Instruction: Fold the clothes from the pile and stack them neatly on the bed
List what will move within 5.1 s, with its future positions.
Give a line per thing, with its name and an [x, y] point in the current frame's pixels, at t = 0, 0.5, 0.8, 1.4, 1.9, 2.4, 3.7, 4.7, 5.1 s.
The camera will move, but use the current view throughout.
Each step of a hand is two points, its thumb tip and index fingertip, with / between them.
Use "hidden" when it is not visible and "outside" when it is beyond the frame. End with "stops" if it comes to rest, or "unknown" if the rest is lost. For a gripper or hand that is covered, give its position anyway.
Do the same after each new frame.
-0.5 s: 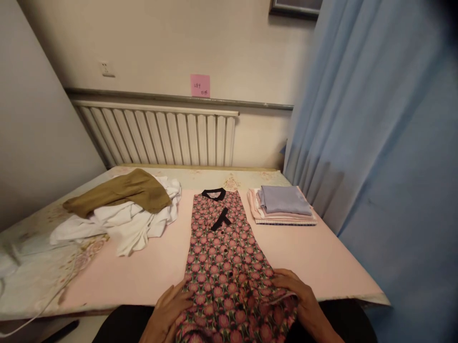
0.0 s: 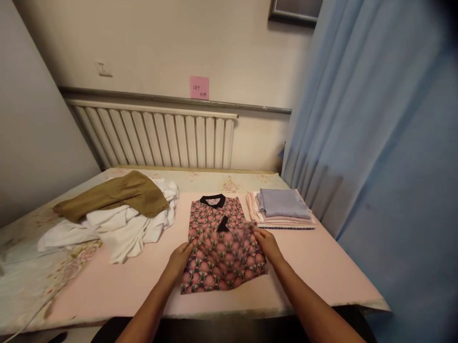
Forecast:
left hand: [196, 244]/[198, 249] [194, 262]/[194, 271] [189, 275]/[190, 275] [209, 267]/[209, 252] [229, 270]/[228, 253] [229, 270]/[229, 253] [206, 252]/[203, 239] [198, 267]/[197, 252] [196, 266]/[196, 253]

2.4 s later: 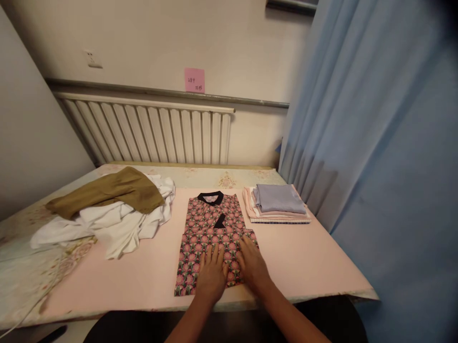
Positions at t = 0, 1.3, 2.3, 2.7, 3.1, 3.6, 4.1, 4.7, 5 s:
left hand: [224, 265]/[224, 248] [202, 247]/[198, 235] [193, 262]/[192, 248] stops
right hand: [242, 256]/[239, 240] [233, 246]/[238, 232] [239, 258]/[239, 245] stops

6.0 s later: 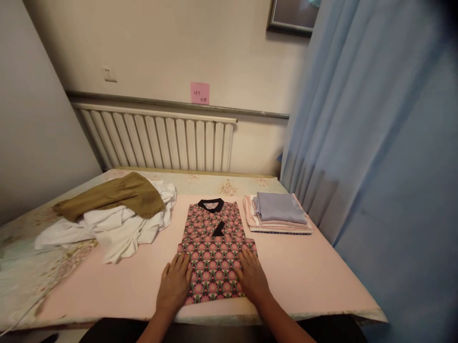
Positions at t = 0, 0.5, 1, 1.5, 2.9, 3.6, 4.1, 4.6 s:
left hand: [189, 270]/[190, 256] [231, 266]/[231, 253] [210, 259]/[208, 245] [197, 262]/[195, 247] [198, 278]/[197, 260] [211, 282]/[215, 265] [199, 290]/[201, 269] [184, 300]/[192, 282]
right hand: [237, 267]/[238, 254] [238, 266]/[238, 253] [238, 267]/[238, 254] [228, 270]/[228, 256] [239, 274]/[237, 258] [219, 296]/[215, 277] [237, 310]/[234, 284] [254, 293]/[242, 279]

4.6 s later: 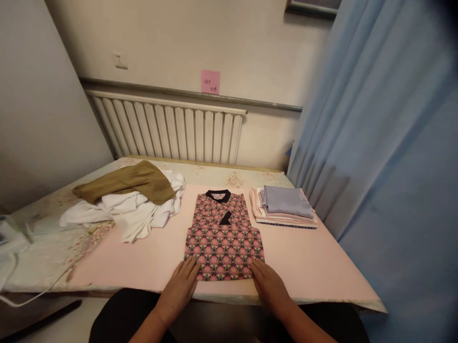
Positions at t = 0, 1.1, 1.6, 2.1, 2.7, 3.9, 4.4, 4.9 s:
pink patterned shirt with black collar: [223, 235] [224, 252] [219, 245] stops
left hand: [194, 278]/[201, 263] [184, 233]/[186, 234] [194, 223]/[192, 226] unknown
right hand: [259, 277]/[248, 264] [263, 227]/[262, 231] [247, 222]/[246, 223] [250, 232]/[248, 229] [236, 242]/[232, 231] [245, 250]/[245, 238] [231, 257]/[228, 246] [230, 259]/[228, 247]

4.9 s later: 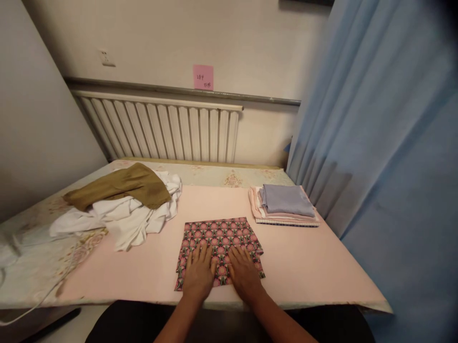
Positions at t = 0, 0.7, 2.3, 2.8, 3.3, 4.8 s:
pink patterned shirt with black collar: [219, 250] [219, 250] [219, 250] [219, 251] [218, 246] [285, 194]
left hand: [215, 261]/[213, 246] [201, 261]/[200, 245] [191, 247]/[186, 239] [189, 253]/[184, 260] [200, 242]/[201, 239] [270, 189]/[265, 187]
right hand: [229, 264]/[227, 252] [211, 272]/[211, 255] [241, 258]/[237, 247] unknown

